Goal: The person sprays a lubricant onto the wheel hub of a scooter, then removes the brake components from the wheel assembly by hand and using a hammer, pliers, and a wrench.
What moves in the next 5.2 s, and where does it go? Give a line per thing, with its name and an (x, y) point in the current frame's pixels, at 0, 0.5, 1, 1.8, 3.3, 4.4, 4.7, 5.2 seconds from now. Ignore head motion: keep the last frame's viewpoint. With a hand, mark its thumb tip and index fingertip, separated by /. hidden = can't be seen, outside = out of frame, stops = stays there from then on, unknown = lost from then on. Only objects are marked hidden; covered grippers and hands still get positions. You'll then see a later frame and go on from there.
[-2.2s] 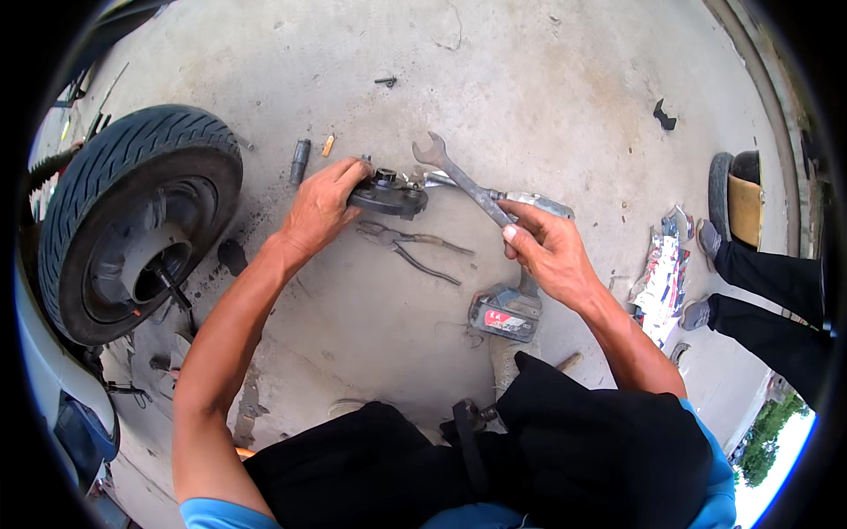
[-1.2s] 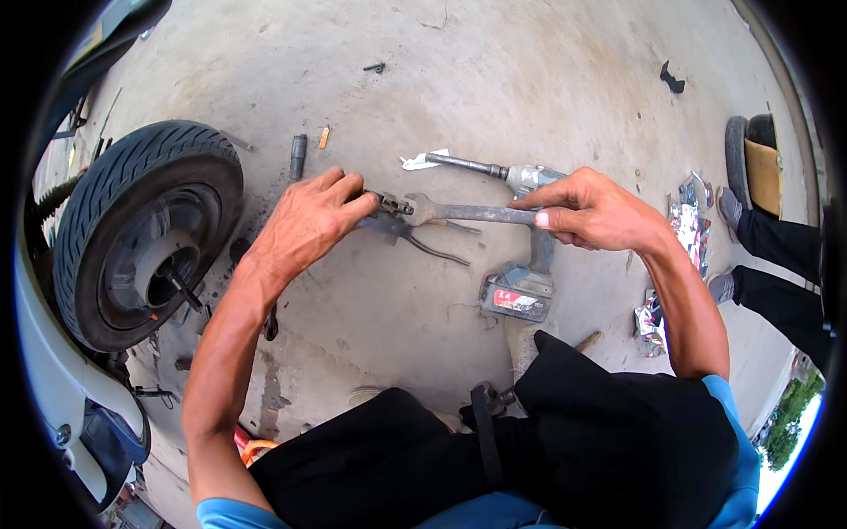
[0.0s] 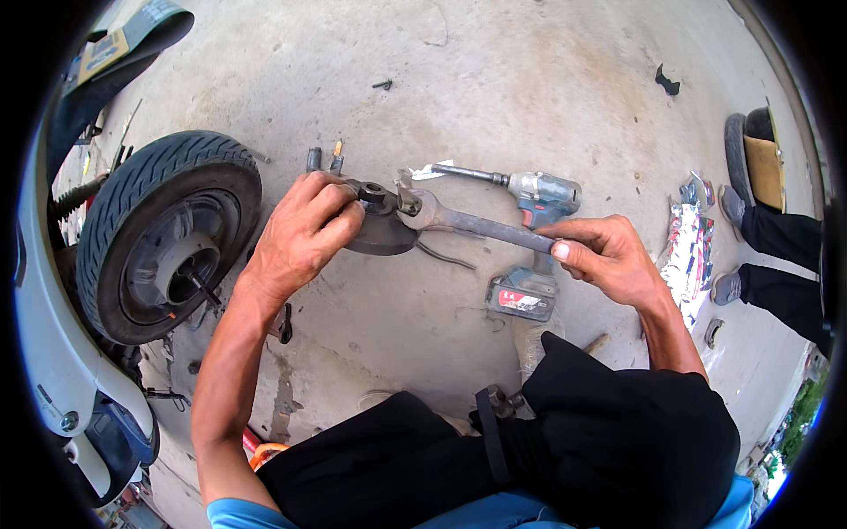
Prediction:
large open-end wrench: (487, 229) (471, 221) (477, 199) (468, 229) (443, 220) (427, 223) (442, 203) (428, 193)
round drum brake backing plate: (376, 227) (371, 211) (324, 206) (317, 229) (308, 164) (308, 189) (305, 188) (300, 190)
left hand: (341, 227)/(356, 209) (332, 218)/(349, 202) (292, 182)/(299, 168) (254, 184)/(281, 193) (342, 197)/(269, 114) (340, 217)/(303, 134) (342, 216)/(289, 135) (340, 211)/(263, 129)
right hand: (554, 250)/(539, 242) (540, 250)/(530, 229) (529, 254)/(521, 221) (541, 256)/(523, 240) (510, 251)/(485, 239) (479, 264)/(465, 233) (499, 252)/(482, 227) (488, 262)/(478, 226)

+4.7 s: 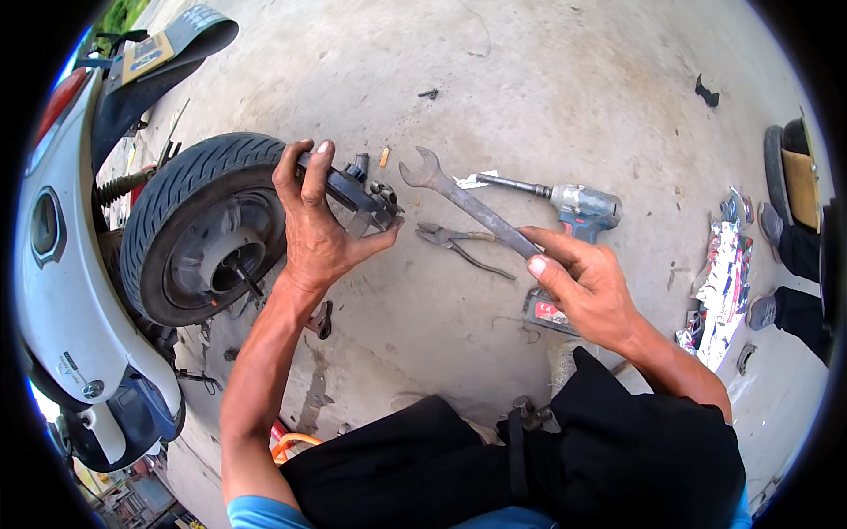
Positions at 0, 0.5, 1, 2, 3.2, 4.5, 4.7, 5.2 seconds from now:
large open-end wrench: (482, 213) (470, 202) (480, 191) (471, 190) (409, 212) (458, 227) stops
round drum brake backing plate: (351, 192) (347, 193) (342, 194) (366, 217) (371, 229) (405, 220) (398, 208) (375, 230)
small metal brake lever arm: hidden hidden hidden (335, 220) (320, 213) (432, 245) (437, 242) (422, 254)
left hand: (387, 220)/(336, 142) (384, 216)/(312, 135) (382, 213)/(306, 140) (319, 198)/(385, 149) (305, 188)/(397, 165) (437, 255)/(381, 150) (442, 263)/(366, 142) (436, 279)/(340, 156)
right hand: (535, 263)/(520, 238) (523, 273)/(515, 236) (526, 249)/(520, 215) (518, 256)/(509, 235) (480, 257)/(464, 214) (432, 281)/(429, 267) (438, 281)/(434, 263) (439, 285)/(432, 262)

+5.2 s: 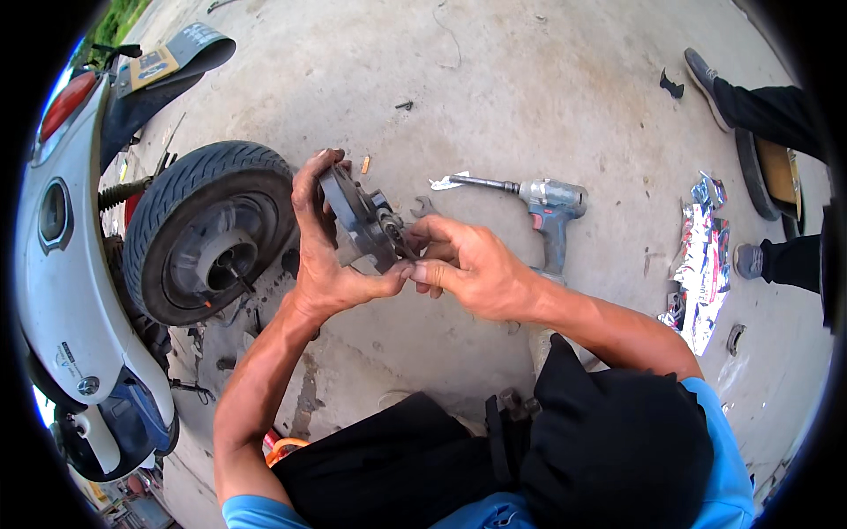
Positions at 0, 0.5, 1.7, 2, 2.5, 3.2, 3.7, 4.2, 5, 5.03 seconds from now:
large open-end wrench: (426, 209) (426, 209) (426, 209) (426, 209) (426, 209) (426, 209) (426, 209) (453, 222) (375, 296) (374, 295)
round drum brake backing plate: (357, 217) (352, 210) (422, 262) (441, 226) (475, 252) (444, 243) (415, 215) (387, 305) stops
small metal brake lever arm: (400, 238) (399, 235) (439, 228) (443, 188) hidden hidden (387, 190) (373, 287) (364, 304) (364, 302)
left hand: (413, 261)/(327, 153) (406, 276)/(307, 140) (407, 262)/(406, 239) (421, 233)/(411, 213) (474, 255)/(475, 199) (424, 214)/(408, 189) (391, 210)/(370, 195) (369, 304)/(357, 290) (376, 316)/(357, 303) (376, 315)/(357, 301)
right hand: (416, 267)/(409, 248) (421, 261)/(413, 227) (450, 219)/(445, 194) (474, 209)/(449, 205) (494, 181)/(459, 197) (437, 180)/(437, 181) (417, 170)/(413, 179) (500, 245)/(491, 218) (460, 283)/(420, 272) (459, 282)/(418, 272)

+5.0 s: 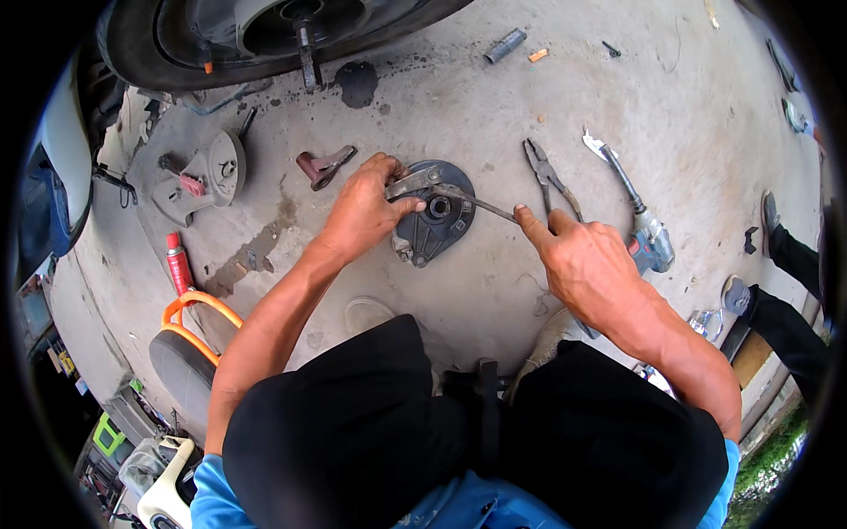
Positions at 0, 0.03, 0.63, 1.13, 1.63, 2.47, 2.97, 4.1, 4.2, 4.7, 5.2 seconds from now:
large open-end wrench: (495, 210) (496, 209) (493, 215) (469, 214) (458, 211) (473, 212) (467, 202) (459, 201) (459, 201) (500, 190) (523, 214)
round drum brake backing plate: (434, 212) (434, 210) (432, 214) (415, 212) (408, 216) (419, 212) (414, 203) (405, 206) (408, 205) (404, 215) (404, 215)
small metal brake lever arm: (412, 184) (413, 183) (408, 192) (385, 189) (372, 198) (389, 189) (384, 182) (370, 193) (372, 192) (376, 167) (572, 61)
left hand: (418, 208)/(402, 177) (420, 207)/(404, 176) (419, 211)/(387, 195) (399, 207)/(370, 202) (390, 212)/(358, 203) (407, 206)/(374, 196) (396, 197)/(361, 190) (389, 198)/(357, 197) (390, 197)/(359, 196) (389, 173)/(366, 171) (570, 94)/(549, 62)
right hand: (564, 254)/(529, 209) (564, 253)/(528, 207) (549, 251)/(517, 211) (528, 252)/(495, 214) (515, 254)/(484, 215) (526, 245)/(497, 210) (520, 237)/(489, 202) (511, 231)/(480, 198) (508, 228)/(480, 198) (530, 233)/(522, 201) (554, 275)/(553, 235)

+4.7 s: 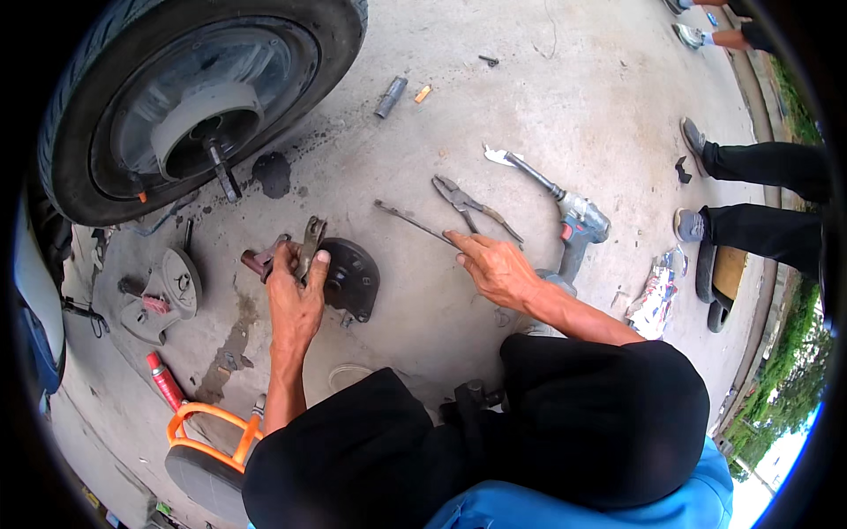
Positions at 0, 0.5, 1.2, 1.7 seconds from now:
large open-end wrench: (426, 229) (454, 243) (451, 249) (451, 249)
round drum brake backing plate: (347, 278) (347, 278) (335, 277) (402, 254)
small metal brake lever arm: (310, 247) (455, 86) (482, 70) (482, 70)
left hand: (322, 250)/(302, 253) (459, 121)/(433, 97) (366, 303)/(296, 252) (337, 260)/(411, 209)
right hand: (465, 258)/(449, 232) (502, 287)/(487, 252) (471, 277)/(455, 234) (478, 281)/(471, 226)

